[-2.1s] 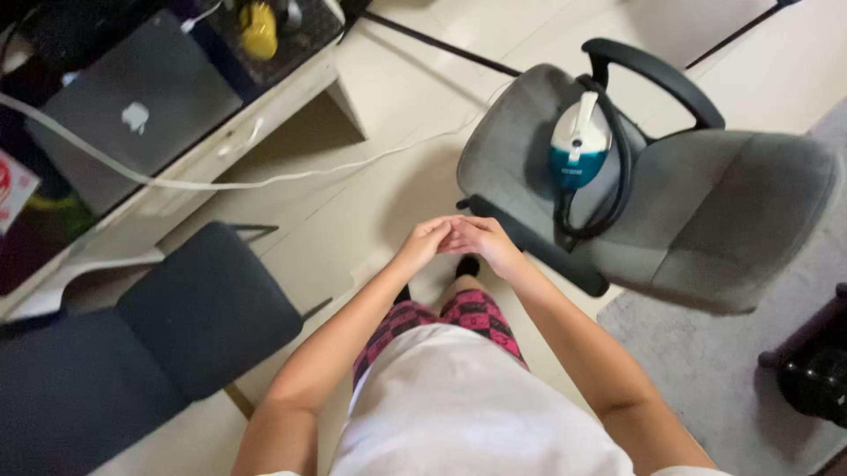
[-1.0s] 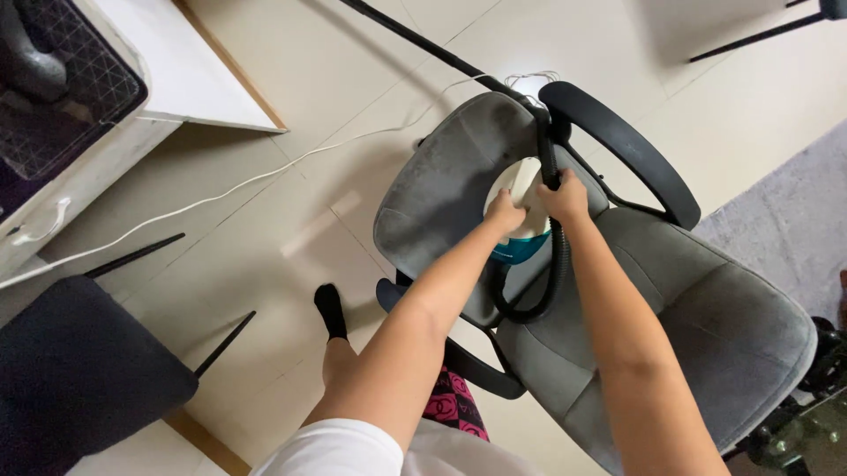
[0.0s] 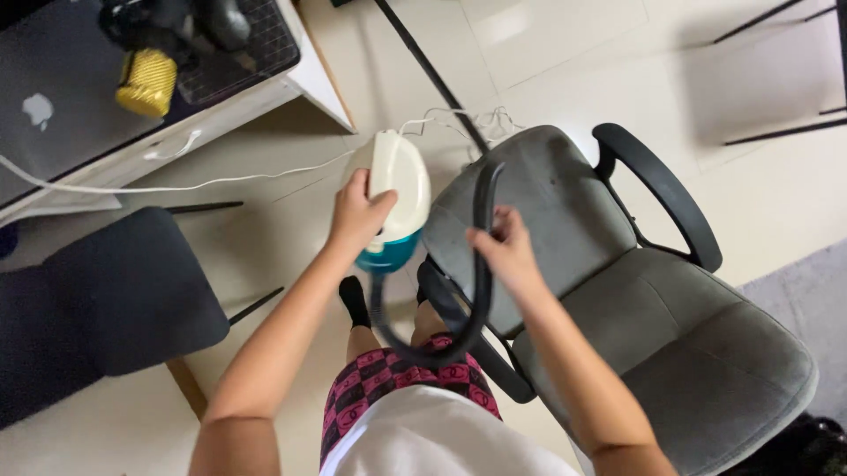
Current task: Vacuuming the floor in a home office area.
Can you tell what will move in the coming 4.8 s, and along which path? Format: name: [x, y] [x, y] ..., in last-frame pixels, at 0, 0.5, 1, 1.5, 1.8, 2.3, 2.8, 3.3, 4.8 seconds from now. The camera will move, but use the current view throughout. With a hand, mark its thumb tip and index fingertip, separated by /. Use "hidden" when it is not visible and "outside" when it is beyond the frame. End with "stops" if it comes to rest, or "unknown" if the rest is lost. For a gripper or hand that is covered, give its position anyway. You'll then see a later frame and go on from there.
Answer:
white and teal vacuum cleaner body: [389, 201] [306, 268] [303, 259] [255, 279] [219, 328] [174, 446] outside outside outside
black vacuum wand with hose and floor nozzle: [470, 130] [435, 156] [449, 144] [435, 125] [411, 122] [379, 171] [356, 317] [310, 390] outside
left hand: [393, 193]/[378, 180] [344, 254]/[330, 240] [351, 269]/[338, 258] [303, 290]/[289, 284] [273, 321]/[260, 312] [247, 378]/[234, 375] [252, 465]/[240, 455] outside outside
right hand: [470, 233]/[487, 212] [431, 258]/[426, 263] [464, 176]/[466, 182] [437, 160]/[441, 169] [420, 178]/[433, 166] [399, 204]/[413, 197] [381, 333]/[390, 315] [328, 415]/[345, 364] [336, 423]/[343, 419]

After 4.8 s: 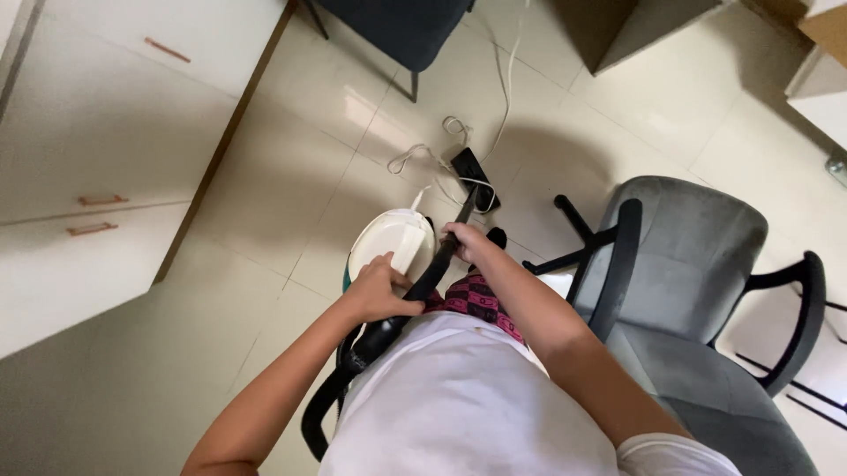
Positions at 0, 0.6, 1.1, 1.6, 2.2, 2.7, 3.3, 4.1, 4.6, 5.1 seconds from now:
white and teal vacuum cleaner body: [390, 254] [320, 265] [305, 283] [314, 294] [394, 329] [421, 307] [478, 268] [559, 279] [554, 273] [531, 259]
black vacuum wand with hose and floor nozzle: [443, 257] [506, 219] [479, 226] [494, 223] [546, 225] [574, 218] [521, 251] [591, 269] [588, 258] [561, 240]
gray office chair with black armrests: [682, 324] [682, 324] [682, 324] [682, 324] [682, 324] [682, 324] [682, 324] [697, 337] stops
left hand: [417, 312]/[410, 288] [352, 270]/[344, 270] [331, 277]/[324, 283] [341, 292]/[336, 301] [415, 321]/[403, 324] [450, 302]/[431, 302] [528, 307]/[494, 299] [589, 300]/[559, 296] [576, 295]/[549, 296] [551, 268]/[531, 273]
right hand: [442, 226]/[444, 230] [491, 186]/[493, 196] [452, 206]/[457, 212] [482, 197]/[482, 205] [508, 207]/[515, 213] [554, 190]/[556, 199] [518, 200]/[515, 205] [592, 303]/[642, 278] [595, 306]/[639, 284] [601, 298]/[643, 280]

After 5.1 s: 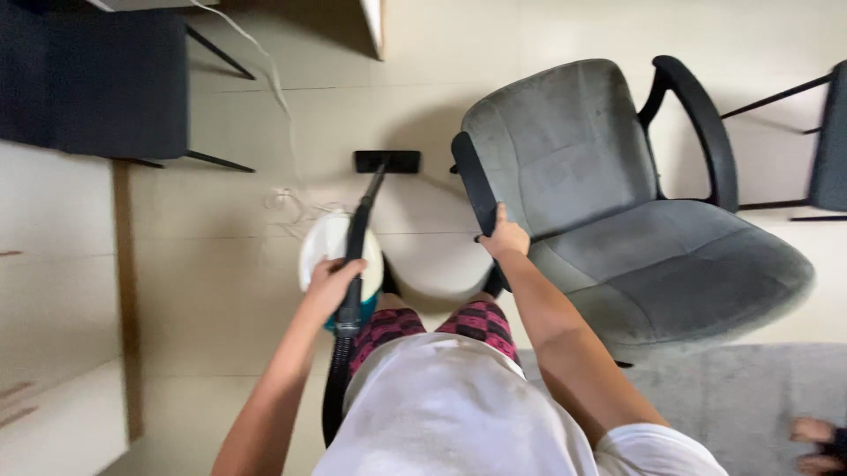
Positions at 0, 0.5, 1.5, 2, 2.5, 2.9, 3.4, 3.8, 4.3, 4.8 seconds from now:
white and teal vacuum cleaner body: [340, 267] [334, 270] [673, 160] [722, 156] [692, 169] [634, 184] [488, 228] [440, 256] [574, 276] [620, 271]
black vacuum wand with hose and floor nozzle: [357, 231] [349, 229] [688, 127] [734, 126] [713, 142] [709, 126] [674, 136] [677, 101] [665, 200] [688, 197]
gray office chair with black armrests: [611, 212] [635, 194] [845, 87] outside [825, 69] stops
left hand: [360, 263]/[358, 277] [357, 267]/[349, 280] [705, 159]/[680, 174] [755, 156]/[729, 174] [731, 164]/[700, 181] [637, 184]/[636, 158] [480, 214]/[453, 222] [430, 253]/[400, 255] [549, 285]/[553, 279] [612, 278]/[610, 267]
right hand: [478, 239]/[505, 197] [507, 232]/[527, 189] [730, 151]/[751, 134] [780, 135]/[801, 118] [716, 125]/[678, 144] [703, 127]/[699, 118] [676, 156]/[658, 128] [689, 127]/[658, 99] [660, 221]/[633, 206] [665, 277]/[635, 237]

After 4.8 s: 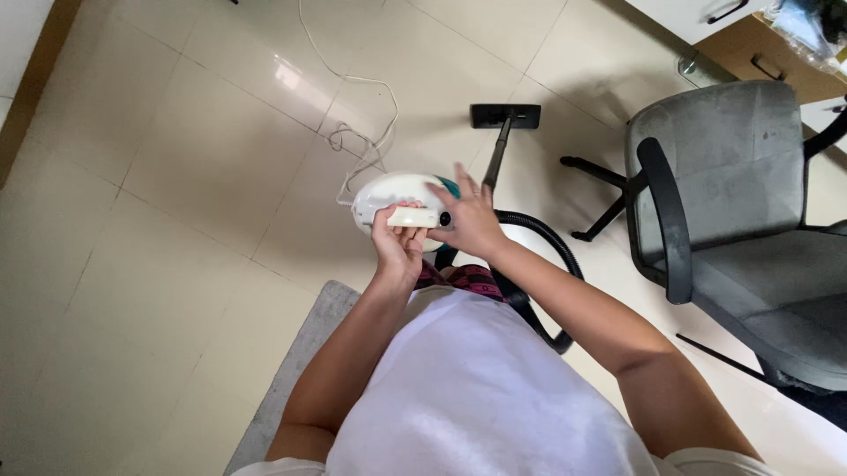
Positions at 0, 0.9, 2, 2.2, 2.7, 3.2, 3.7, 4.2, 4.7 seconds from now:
white and teal vacuum cleaner body: [405, 212] [426, 237] [451, 220] [439, 206] [419, 215] [385, 238] [328, 239] [317, 233] [364, 207]
black vacuum wand with hose and floor nozzle: [491, 178] [495, 194] [512, 165] [511, 160] [567, 132] [543, 159] [490, 178] [481, 184] [534, 118]
left hand: [389, 208]/[402, 205] [395, 245]/[412, 240] [451, 177]/[439, 164] [480, 190]/[442, 189] [459, 228]/[419, 223] [406, 244]/[377, 255] [348, 248]/[325, 260] [333, 235]/[315, 248] [385, 215]/[361, 229]
right hand: [431, 237]/[429, 183] [479, 209]/[472, 200] [458, 146]/[465, 161] [470, 146]/[463, 143] [561, 132]/[558, 115] [538, 166]/[544, 149] [482, 184]/[500, 168] [471, 196]/[492, 184] [526, 123]/[535, 117]

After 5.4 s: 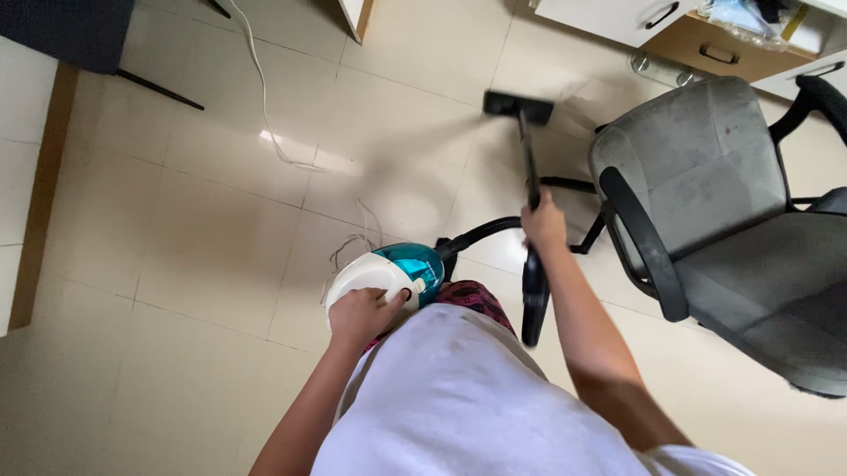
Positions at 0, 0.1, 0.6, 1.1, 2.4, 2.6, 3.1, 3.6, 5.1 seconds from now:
white and teal vacuum cleaner body: [385, 284] [380, 281] [345, 260] [394, 223] [384, 223] [355, 227] [319, 235] [329, 224] [311, 193]
black vacuum wand with hose and floor nozzle: [533, 189] [538, 171] [532, 192] [574, 138] [537, 107] [498, 130] [475, 46] [467, 80] [429, 34]
left hand: [407, 294]/[384, 307] [402, 292]/[379, 307] [366, 266]/[346, 281] [413, 230]/[392, 252] [399, 231]/[382, 244] [362, 233]/[343, 259] [321, 245]/[310, 258] [327, 233]/[320, 255] [306, 200]/[304, 233]
right hand: [528, 206]/[542, 184] [528, 189]/[546, 170] [524, 204]/[542, 194] [568, 148]/[586, 131] [529, 126]/[545, 102] [492, 156]/[509, 137] [466, 64]/[483, 44] [460, 100]/[478, 77] [423, 55]/[438, 36]

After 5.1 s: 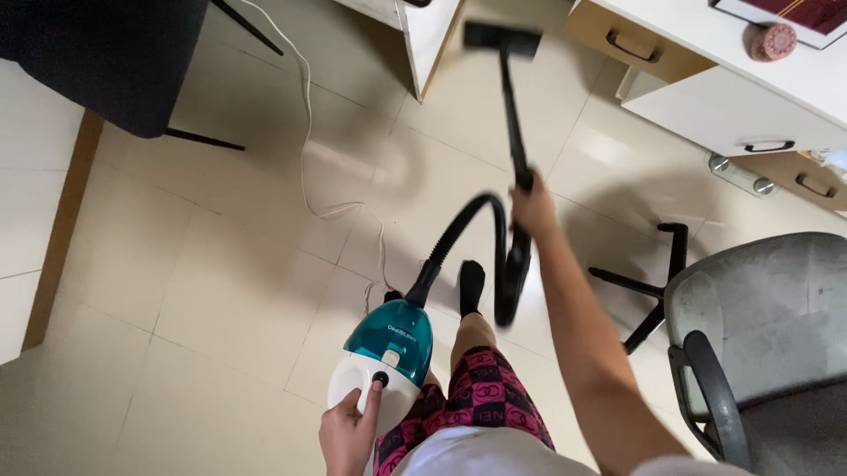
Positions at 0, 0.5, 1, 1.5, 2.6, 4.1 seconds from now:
white and teal vacuum cleaner body: [380, 364] [376, 372] [380, 407] [442, 401] [501, 421] outside
black vacuum wand with hose and floor nozzle: [520, 165] [510, 136] [527, 308] [582, 254] [641, 380] [580, 419]
left hand: [376, 382]/[368, 412] [373, 392]/[361, 416] [383, 416]/[358, 429] [441, 426]/[415, 437] [511, 442]/[481, 422] outside
right hand: [511, 190]/[529, 166] [503, 160]/[520, 139] [520, 344]/[541, 319] [576, 280]/[587, 263] [629, 403]/[641, 392] outside/[599, 447]

